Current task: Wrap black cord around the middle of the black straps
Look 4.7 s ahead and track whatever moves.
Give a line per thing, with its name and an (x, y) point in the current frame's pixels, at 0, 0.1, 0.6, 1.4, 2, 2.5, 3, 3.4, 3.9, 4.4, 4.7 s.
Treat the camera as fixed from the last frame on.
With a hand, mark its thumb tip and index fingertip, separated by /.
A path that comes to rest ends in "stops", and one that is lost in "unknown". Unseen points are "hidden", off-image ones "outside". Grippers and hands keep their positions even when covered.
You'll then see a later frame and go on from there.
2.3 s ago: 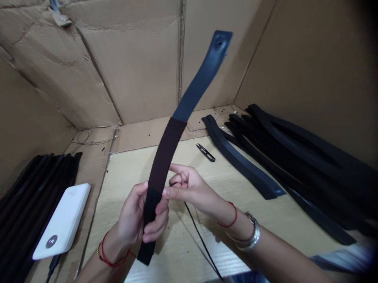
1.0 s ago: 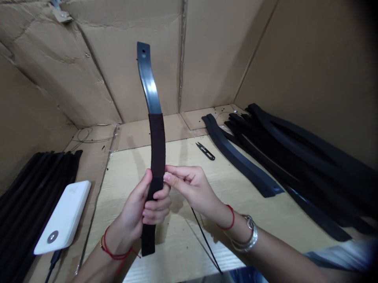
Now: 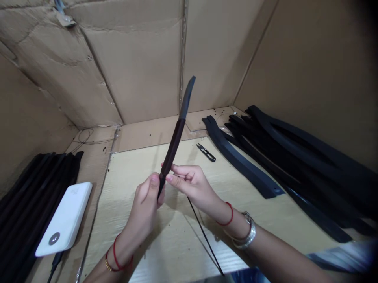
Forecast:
black strap with cord-wrapped middle: (173, 146) (171, 147) (167, 146) (191, 136) (174, 135) (175, 138) (177, 135) (177, 136) (169, 139) (173, 138) (183, 144)
black cord: (203, 232) (201, 230) (205, 237) (213, 234) (213, 238) (213, 235) (210, 226) (211, 228) (216, 232) (208, 226) (211, 230)
left hand: (158, 171)/(165, 190) (153, 170)/(164, 191) (158, 173)/(165, 198) (170, 175)/(170, 187) (162, 172)/(167, 194) (166, 177)/(162, 202) (166, 175)/(171, 192) (162, 175)/(170, 201) (165, 172)/(170, 193) (161, 175)/(171, 200) (163, 181)/(170, 211)
right hand: (165, 176)/(159, 174) (165, 175)/(160, 181) (163, 176)/(157, 179) (174, 163)/(168, 157) (171, 166)/(163, 158) (170, 167)/(163, 163) (173, 163)/(172, 172) (178, 164)/(184, 179) (175, 160)/(174, 168) (174, 164)/(178, 178) (174, 171)/(160, 168)

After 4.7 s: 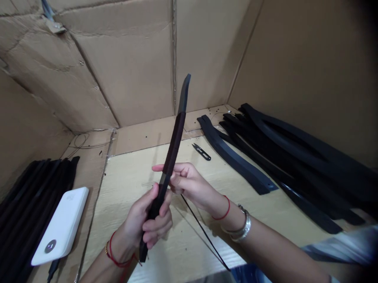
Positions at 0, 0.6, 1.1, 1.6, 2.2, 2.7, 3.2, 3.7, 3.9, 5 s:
black strap with cord-wrapped middle: (175, 145) (167, 150) (165, 147) (163, 147) (169, 152) (168, 148) (157, 148) (156, 149) (168, 142) (176, 149)
black cord: (202, 228) (200, 229) (201, 236) (197, 229) (196, 230) (197, 230) (191, 231) (200, 237) (206, 234) (206, 228)
left hand: (157, 183)/(163, 212) (155, 174)/(171, 194) (155, 174)/(163, 194) (151, 175)/(155, 204) (152, 179)/(146, 213) (152, 169)/(164, 195) (145, 169)/(147, 207) (148, 172)/(153, 208) (156, 174)/(161, 190) (159, 182)/(166, 209)
right hand: (166, 172)/(153, 170) (161, 171)/(166, 190) (154, 178)/(161, 193) (157, 182)/(156, 200) (158, 191)/(167, 206) (157, 181)/(160, 192) (153, 182)/(148, 190) (155, 181)/(149, 184) (162, 169)/(160, 169) (164, 182)/(159, 182)

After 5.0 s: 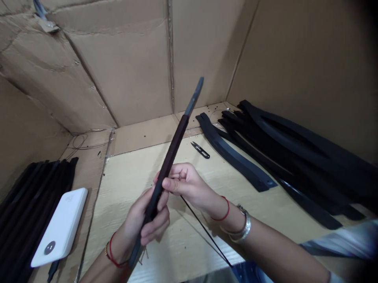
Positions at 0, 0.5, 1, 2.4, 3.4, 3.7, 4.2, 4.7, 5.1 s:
black strap with cord-wrapped middle: (174, 148) (161, 145) (173, 148) (158, 149) (152, 148) (155, 147) (153, 146) (158, 146) (155, 146)
black cord: (203, 227) (202, 227) (202, 232) (195, 228) (206, 235) (208, 236) (209, 237) (203, 229) (211, 237)
left hand: (157, 182)/(164, 208) (160, 180)/(167, 188) (150, 189)/(166, 215) (144, 175)/(150, 211) (144, 170)/(153, 200) (148, 174)/(152, 199) (147, 174)/(150, 202) (149, 173)/(159, 198) (153, 173)/(164, 195)
right hand: (161, 182)/(156, 182) (160, 170)/(164, 185) (164, 190)/(145, 180) (154, 183)/(162, 197) (152, 177)/(152, 194) (154, 175)/(153, 191) (153, 183)/(146, 184) (155, 178)/(155, 187) (153, 179)/(159, 187)

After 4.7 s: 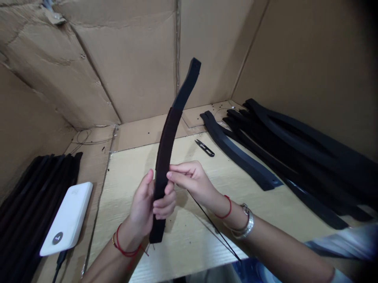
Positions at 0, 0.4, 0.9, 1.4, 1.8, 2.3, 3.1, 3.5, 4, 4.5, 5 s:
black strap with cord-wrapped middle: (166, 142) (163, 143) (161, 143) (155, 147) (151, 148) (151, 149) (156, 148) (158, 151) (170, 146) (154, 144) (155, 146)
black cord: (213, 225) (220, 233) (227, 241) (227, 237) (226, 238) (224, 237) (219, 229) (218, 229) (231, 235) (221, 236) (222, 235)
left hand: (156, 169)/(166, 194) (160, 170)/(171, 191) (161, 165)/(173, 179) (163, 174)/(158, 192) (162, 176)/(154, 198) (160, 174)/(152, 203) (148, 165)/(165, 187) (148, 170)/(163, 207) (163, 171)/(168, 178) (149, 166)/(157, 164) (145, 168)/(161, 162)
right hand: (163, 174)/(163, 183) (161, 175)/(166, 183) (162, 175)/(162, 183) (157, 181)/(164, 180) (157, 184)/(167, 181) (156, 188)/(167, 183) (160, 175)/(162, 176) (159, 188)/(160, 177) (159, 181)/(158, 179) (158, 179)/(152, 173) (159, 183)/(153, 177)

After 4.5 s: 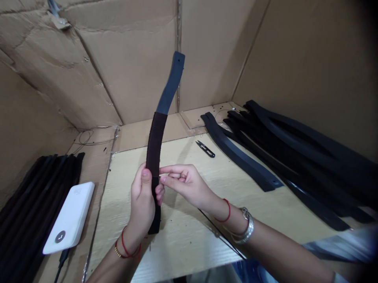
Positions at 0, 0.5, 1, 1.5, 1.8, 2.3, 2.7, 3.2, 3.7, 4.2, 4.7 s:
black strap with cord-wrapped middle: (155, 144) (156, 146) (157, 148) (161, 149) (151, 146) (166, 151) (150, 151) (146, 150) (156, 148) stops
black cord: (221, 233) (222, 232) (230, 237) (221, 238) (219, 232) (220, 234) (222, 233) (220, 230) (224, 230) (225, 228) (225, 226)
left hand: (150, 165)/(158, 164) (146, 167)/(162, 162) (154, 165)/(173, 175) (162, 167)/(160, 178) (151, 161)/(163, 172) (157, 165)/(156, 175) (152, 165)/(163, 175) (150, 164)/(163, 170) (167, 174)/(166, 158) (161, 174)/(165, 160) (166, 170)/(168, 168)
right hand: (159, 178)/(153, 173) (160, 182)/(154, 176) (159, 185)/(153, 187) (155, 183)/(158, 191) (159, 179)/(162, 177) (157, 182)/(165, 181) (158, 182)/(166, 180) (160, 180)/(168, 179) (164, 175)/(171, 174) (163, 177)/(170, 175) (165, 170)/(171, 171)

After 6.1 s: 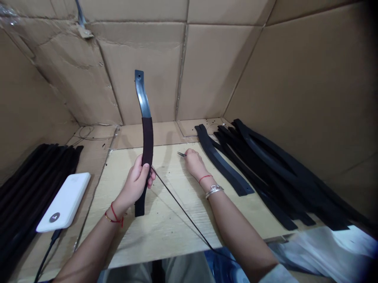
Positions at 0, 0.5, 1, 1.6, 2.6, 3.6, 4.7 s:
black strap with cord-wrapped middle: (148, 141) (133, 138) (141, 144) (138, 145) (141, 143) (142, 143) (138, 143)
black cord: (182, 210) (168, 208) (163, 209) (160, 217) stops
small black thread snips: hidden (164, 176) (165, 171) (170, 168) (164, 173) (163, 176) (166, 176)
left hand: (150, 162)/(152, 157) (139, 155)/(142, 151) (146, 159)/(150, 158) (146, 160)/(146, 159) (147, 165)/(149, 159) (147, 168)/(149, 158) (146, 168)/(149, 163)

